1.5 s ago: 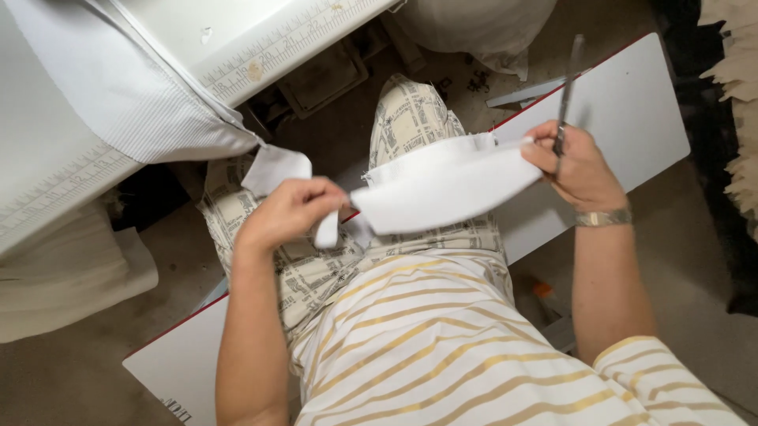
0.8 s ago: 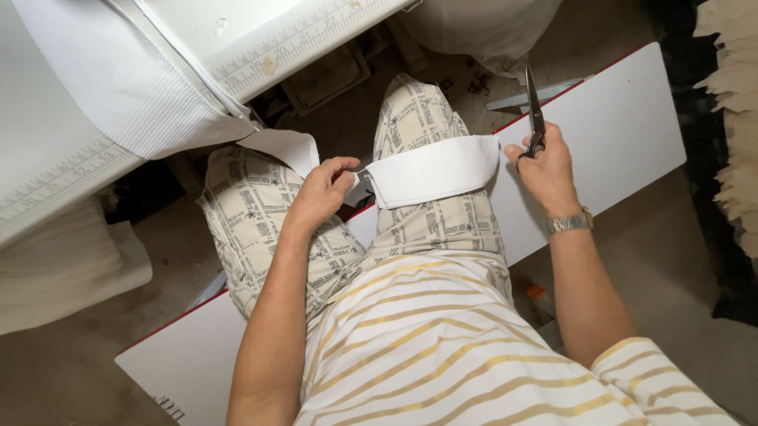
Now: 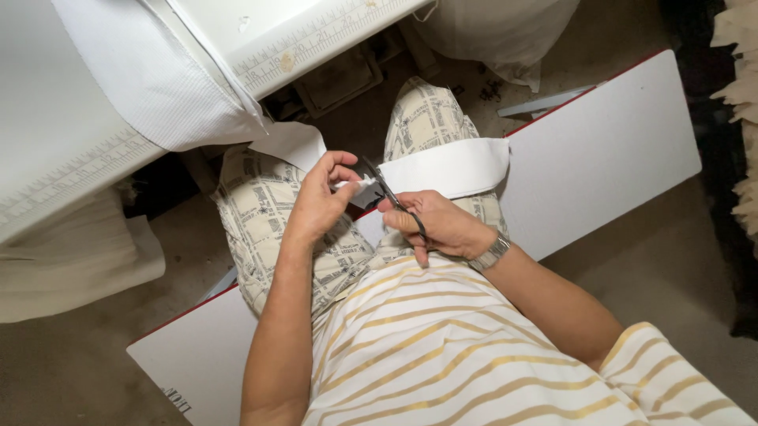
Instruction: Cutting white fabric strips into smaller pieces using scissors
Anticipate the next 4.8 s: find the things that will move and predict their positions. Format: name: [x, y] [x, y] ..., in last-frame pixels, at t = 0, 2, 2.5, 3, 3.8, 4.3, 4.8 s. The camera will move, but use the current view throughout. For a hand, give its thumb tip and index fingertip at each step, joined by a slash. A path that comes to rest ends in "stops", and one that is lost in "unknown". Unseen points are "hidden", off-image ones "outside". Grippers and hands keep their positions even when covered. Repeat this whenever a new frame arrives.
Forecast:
black metal scissors: [392, 199] [409, 178] [409, 205] [415, 213] [486, 196] [557, 128] [552, 105]
white fabric piece: [303, 147] [354, 191] [354, 191] [354, 191] [412, 219] [447, 189] [452, 160]
white fabric piece: [166, 83] [166, 83] [166, 83] [166, 83] [205, 83] [236, 180] [274, 157]
white fabric piece: hidden hidden hidden hidden hidden [161, 66] [191, 68]
right hand: [385, 212]/[384, 216] [410, 207]/[409, 199] [408, 227]/[407, 221] [408, 232]/[407, 230] [446, 197]/[453, 192] [524, 153]/[531, 147] [523, 127]/[532, 121]

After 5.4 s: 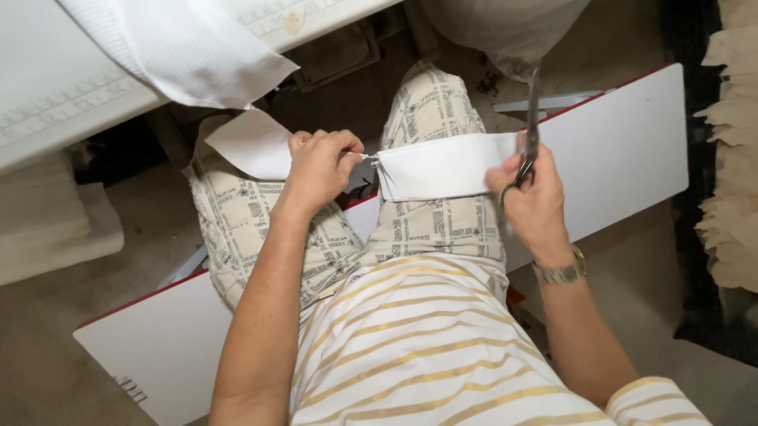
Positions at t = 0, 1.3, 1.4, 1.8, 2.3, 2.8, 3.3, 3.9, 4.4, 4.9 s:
black metal scissors: [531, 136] [553, 137] [554, 149] [566, 179] [621, 144] [590, 116] [530, 116] [399, 194] [400, 158] [590, 150]
white fabric piece: [261, 147] [402, 196] [400, 200] [417, 223] [485, 222] [465, 165] [436, 161] [448, 160] stops
white fabric piece: [201, 53] [203, 99] [218, 109] [180, 157] [294, 178] [292, 138] [293, 141] [286, 131] [302, 150] [473, 219]
white fabric piece: hidden hidden hidden hidden [114, 62] [105, 49] [117, 49] [96, 45] [96, 45] [215, 152]
left hand: [359, 162]/[359, 153] [329, 194]/[332, 198] [319, 200]/[319, 202] [286, 235]/[291, 231] [343, 237]/[350, 240] [356, 160]/[361, 162] [355, 152]/[359, 154] [354, 158]/[360, 159] [379, 179]/[384, 174] [377, 262]/[362, 268]
right hand: [484, 172]/[507, 149] [484, 179]/[494, 176] [490, 189]/[498, 180] [524, 233]/[522, 220] [562, 188]/[560, 173] [540, 131]/[546, 124] [499, 145]/[510, 134] [416, 190]/[394, 211] [381, 204]/[394, 178] [527, 177]/[536, 171]

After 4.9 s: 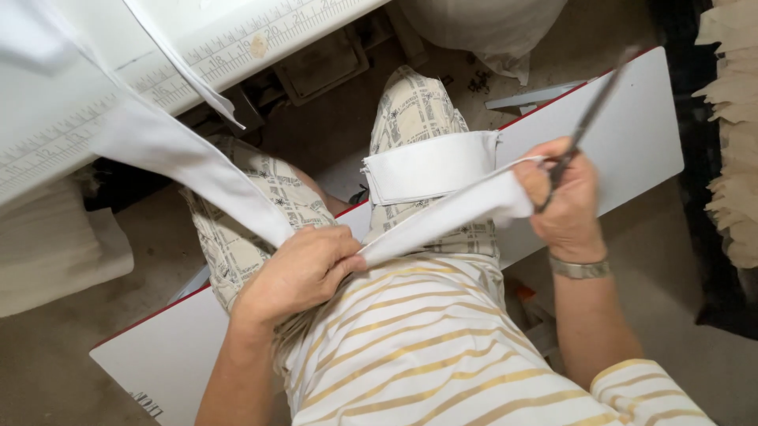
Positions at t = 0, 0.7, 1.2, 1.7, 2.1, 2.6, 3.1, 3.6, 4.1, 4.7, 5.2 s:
black metal scissors: [577, 136] [568, 118] [534, 120] [419, 208] [383, 182] [499, 121] [573, 107] [532, 115] [378, 199] [410, 162] [486, 151]
white fabric piece: [448, 213] [452, 169] [433, 163] [423, 154] [423, 154] [423, 154] hidden hidden hidden hidden hidden
white fabric piece: [201, 166] [230, 175] [257, 169] [256, 170] [256, 175] [403, 197] [455, 161] [429, 157] [437, 152] stops
white fabric piece: hidden [78, 111] [79, 117] [64, 108] [64, 108] [101, 132] [245, 152] [260, 150] [260, 157] [348, 197] [399, 203]
white fabric piece: hidden hidden hidden hidden hidden hidden [91, 81] [85, 80] [83, 111] [117, 115] [134, 112]
left hand: [369, 263]/[356, 271] [343, 196]/[348, 203] [346, 155]/[353, 156] [340, 166]/[344, 160] [344, 173]/[348, 174] [350, 216]/[355, 222] [334, 182]/[340, 188] [340, 162]/[345, 161] [334, 166]/[341, 159] [361, 192]/[358, 157] [346, 203]/[353, 208]
right hand: [516, 167]/[525, 161] [523, 141]/[536, 135] [506, 138]/[516, 135] [445, 197]/[405, 205] [371, 204]/[369, 190] [448, 162]/[457, 156] [532, 131]/[546, 126] [501, 138]/[515, 130] [398, 195]/[372, 216] [385, 183]/[391, 169] [463, 199]/[456, 180]

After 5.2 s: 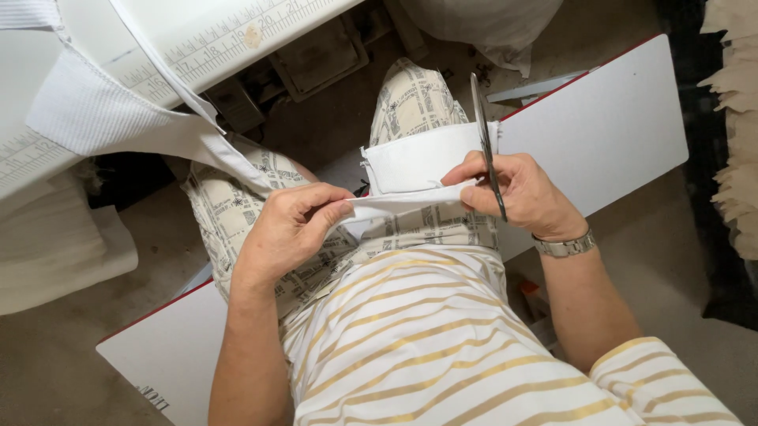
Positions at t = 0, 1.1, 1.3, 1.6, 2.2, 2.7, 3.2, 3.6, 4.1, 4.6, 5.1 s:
black metal scissors: [487, 148] [607, 135] [559, 95] [588, 104] [569, 109] [528, 112] [381, 199] [376, 151] [453, 141] [630, 126] [565, 109]
white fabric piece: [397, 205] [468, 207] [446, 159] [459, 163] [450, 161] [429, 158] [427, 160] [427, 160] [427, 160] [427, 160] hidden
white fabric piece: [130, 118] [219, 178] [226, 172] [251, 166] [257, 166] [247, 164] [256, 158] [283, 154] [369, 207] [467, 228] [446, 165]
white fabric piece: hidden [83, 68] [100, 78] [114, 76] [118, 68] [118, 68] [118, 68] [118, 68] [137, 88] [215, 153] [273, 154]
left hand: [345, 204]/[353, 209] [336, 235]/[340, 242] [345, 177]/[346, 184] [352, 181]/[352, 190] [357, 160]/[359, 164] [349, 164]/[350, 159] [340, 164]/[343, 163] [351, 179]/[352, 178] [352, 201]/[357, 210] [332, 232]/[338, 230] [339, 172]/[345, 171]
right hand: [464, 197]/[457, 178] [543, 181]/[548, 173] [519, 125]/[530, 121] [538, 131]/[545, 127] [528, 127]/[537, 123] [499, 143]/[510, 138] [400, 195]/[375, 214] [357, 203]/[364, 165] [433, 182]/[434, 165] [557, 172]/[558, 163] [520, 126]/[527, 118]

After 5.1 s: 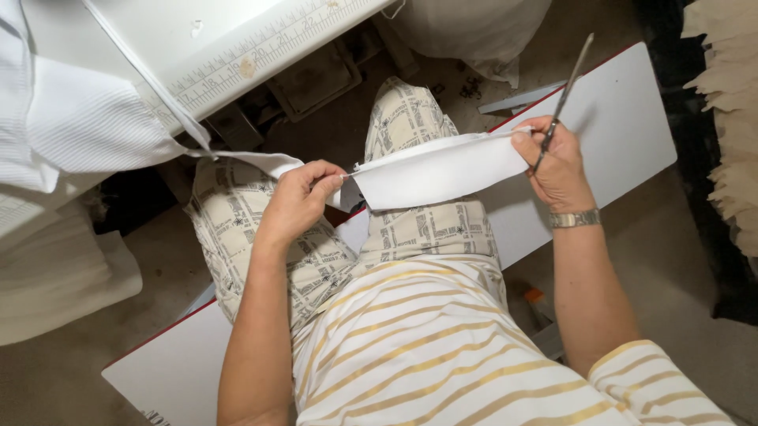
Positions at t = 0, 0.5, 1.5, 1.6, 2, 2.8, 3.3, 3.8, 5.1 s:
black metal scissors: [558, 110] [492, 173] [403, 159] [408, 159] [413, 164] [568, 95] [531, 101] [508, 127] [411, 159]
white fabric piece: [438, 172] [432, 151] [432, 151] [432, 151] [432, 151] hidden hidden hidden hidden
white fabric piece: [272, 164] [270, 149] [262, 172] [267, 169] [284, 184] [448, 166] [431, 155] [424, 151] [424, 151]
white fabric piece: [101, 121] [141, 116] [147, 122] [147, 122] [147, 122] [279, 171] [285, 168] [291, 167] [370, 200]
white fabric piece: hidden [31, 120] [21, 130] [21, 130] [21, 130] [222, 170] stops
left hand: [337, 180]/[344, 178] [344, 168]/[344, 167] [366, 203]/[363, 193] [376, 211]/[369, 204] [381, 207]/[380, 209] [348, 187]/[352, 191] [351, 163]/[355, 166] [344, 175]/[346, 165] [371, 213]/[363, 205]
right hand: [514, 129]/[521, 121] [465, 178]/[480, 149] [384, 192]/[388, 181] [390, 195]/[396, 186] [392, 202]/[395, 192] [527, 125]/[536, 118] [500, 126]/[509, 120] [484, 166]/[506, 124] [394, 203]/[399, 194]

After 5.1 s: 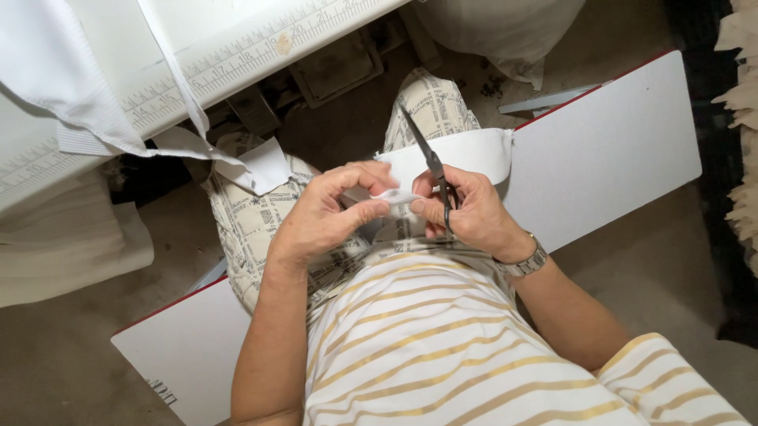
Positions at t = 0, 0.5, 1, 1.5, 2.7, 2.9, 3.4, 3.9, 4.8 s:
black metal scissors: [434, 163] [443, 163] [678, 136] [586, 111] [398, 151] [483, 142] [589, 115] [563, 108] [387, 186]
white fabric piece: [394, 200] [404, 210] [499, 212] [461, 161] [461, 153] [461, 153] hidden hidden hidden
white fabric piece: [251, 166] [250, 173] [240, 194] [265, 155] [302, 159] [403, 200] [460, 175] [454, 160] [442, 152]
white fabric piece: [69, 77] [69, 77] [82, 96] [108, 80] [127, 76] [178, 86] [264, 142] [288, 134] [281, 147]
white fabric piece: hidden hidden hidden hidden hidden hidden [130, 60] [147, 59] [144, 61]
left hand: [391, 213]/[383, 205] [393, 210]/[396, 209] [349, 256]/[360, 252] [366, 163]/[373, 162] [373, 181]/[377, 153] [374, 207]/[382, 211] [357, 184]/[358, 194] [368, 162]/[371, 165] [353, 171]/[359, 167]
right hand: [413, 206]/[418, 197] [416, 193]/[421, 188] [603, 166]/[608, 154] [541, 128]/[550, 128] [377, 193]/[384, 169] [444, 158]/[450, 150] [545, 132]/[558, 130] [525, 127]/[538, 126] [385, 205]/[377, 194]

